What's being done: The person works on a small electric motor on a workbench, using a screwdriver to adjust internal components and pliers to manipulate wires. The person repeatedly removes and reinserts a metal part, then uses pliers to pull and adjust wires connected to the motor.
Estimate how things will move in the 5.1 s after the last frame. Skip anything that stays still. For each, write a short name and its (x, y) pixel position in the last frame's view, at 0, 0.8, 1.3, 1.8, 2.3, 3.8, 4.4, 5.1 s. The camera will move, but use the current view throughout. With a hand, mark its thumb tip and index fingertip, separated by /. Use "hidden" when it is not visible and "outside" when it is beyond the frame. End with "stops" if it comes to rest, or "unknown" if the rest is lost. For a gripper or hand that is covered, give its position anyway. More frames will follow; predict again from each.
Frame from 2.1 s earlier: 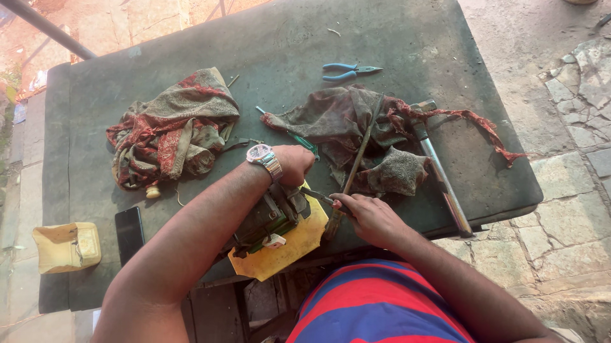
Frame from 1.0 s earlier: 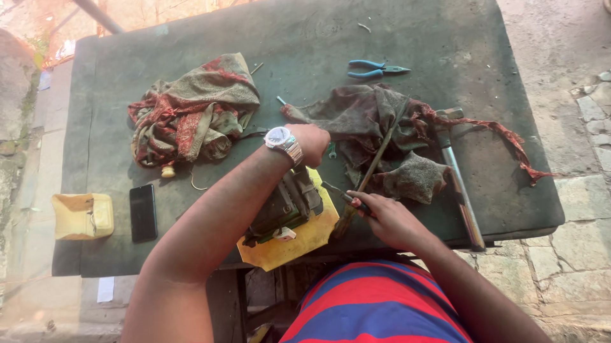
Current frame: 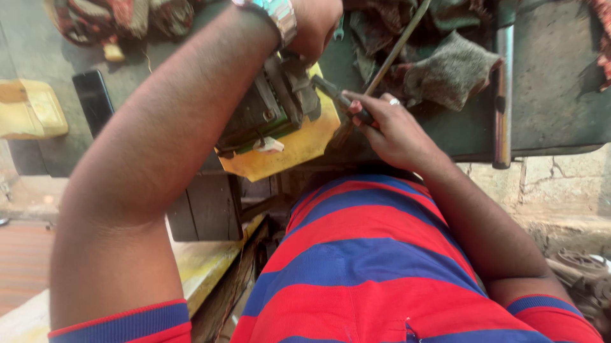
combination pliers with red and black handles: (347, 103) (368, 64) (365, 60) (362, 67) (369, 61) (365, 50) (359, 66) (360, 66)
left hand: (301, 59)/(308, 46) (299, 67)/(305, 50) (302, 70)/(309, 54) (303, 69)/(310, 54) (297, 69)/(309, 52) (293, 82)/(303, 58) (298, 77)/(306, 51) (297, 78)/(304, 62)
right hand: (356, 123)/(346, 92) (397, 68)/(380, 39) (381, 68)/(365, 36) (375, 79)/(378, 75) (376, 66)/(369, 38) (383, 57)/(380, 13) (375, 69)/(364, 24) (371, 70)/(360, 29)

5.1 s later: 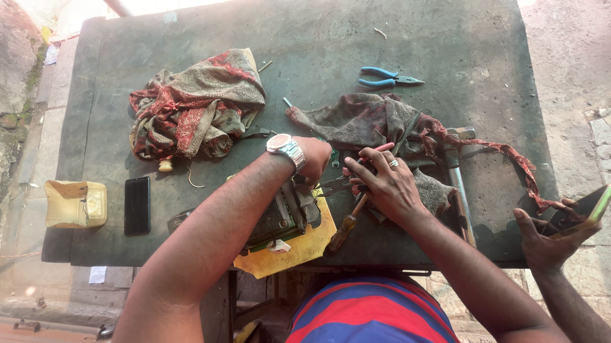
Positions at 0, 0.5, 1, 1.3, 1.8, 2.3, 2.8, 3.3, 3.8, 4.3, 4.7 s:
combination pliers with red and black handles: (348, 183) (349, 185) (350, 185) (350, 186) (349, 189) (351, 189) (354, 190) (368, 181) (353, 184) (353, 190) (349, 192)
left hand: (303, 188)/(309, 178) (306, 188)/(310, 177) (303, 189)/(310, 177) (313, 180)/(317, 172) (314, 179)/(315, 175) (318, 180)/(322, 170) (314, 184)/(320, 170) (311, 192)/(312, 165) (306, 179)/(308, 167) (307, 180)/(309, 167) (309, 178)/(315, 166)
right hand: (357, 186)/(348, 160) (355, 189)/(349, 166) (356, 192)/(348, 170) (355, 195)/(347, 173) (358, 197)/(349, 179) (357, 204)/(359, 197) (373, 209)/(367, 207) (380, 186)/(368, 172) (365, 186)/(350, 160) (357, 192)/(351, 169) (355, 195)/(359, 184)

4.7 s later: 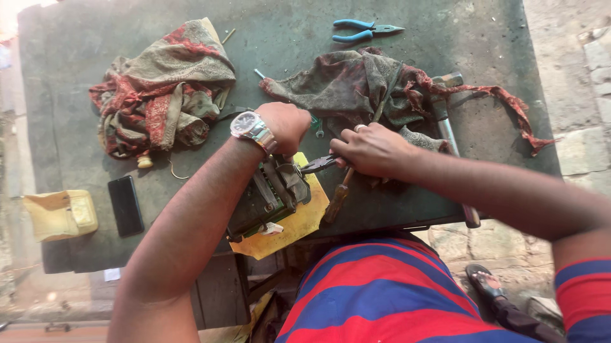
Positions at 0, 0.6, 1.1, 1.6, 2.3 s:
left hand: (288, 151)/(294, 137) (289, 166)/(294, 144) (287, 161)/(290, 141) stops
right hand: (339, 163)/(342, 150) (341, 169)/(356, 176) (345, 155)/(335, 134) (342, 160)/(332, 135) (341, 157)/(326, 137)

